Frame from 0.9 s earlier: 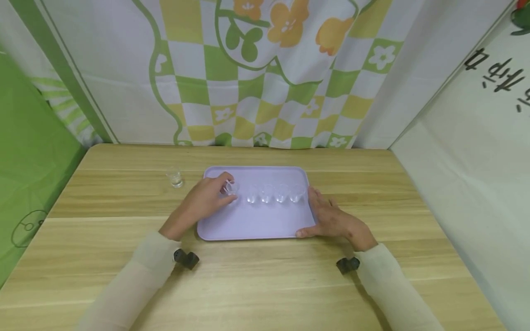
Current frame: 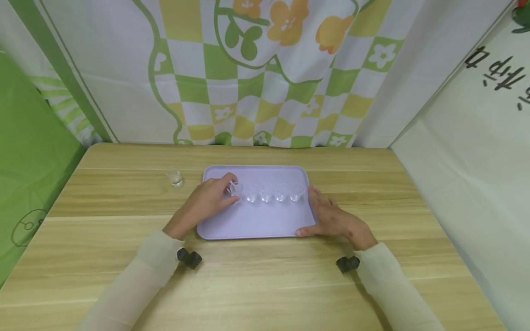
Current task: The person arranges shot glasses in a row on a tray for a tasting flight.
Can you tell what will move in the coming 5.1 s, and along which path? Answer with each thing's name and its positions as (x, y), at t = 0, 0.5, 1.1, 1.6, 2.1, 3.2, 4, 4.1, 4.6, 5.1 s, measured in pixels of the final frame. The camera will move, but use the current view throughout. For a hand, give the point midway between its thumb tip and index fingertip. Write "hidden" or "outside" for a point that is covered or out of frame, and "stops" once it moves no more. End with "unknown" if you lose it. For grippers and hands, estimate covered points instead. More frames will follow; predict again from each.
left hand: (242, 191) (243, 192) (244, 192) (240, 190) (224, 182) (187, 169) (182, 171) (182, 171) (184, 172) (188, 172)

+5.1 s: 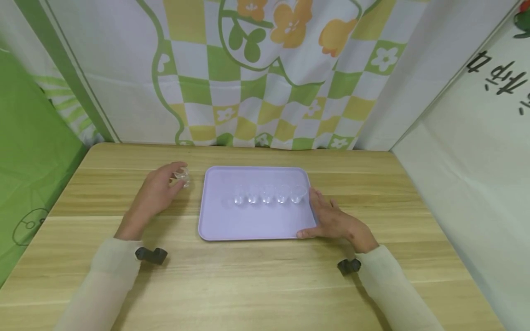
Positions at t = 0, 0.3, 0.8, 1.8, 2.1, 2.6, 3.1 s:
clear shot glass: (181, 177) (187, 179) (202, 183) (221, 191) stops
left hand: (190, 172) (196, 174) (211, 182) (230, 189) stops

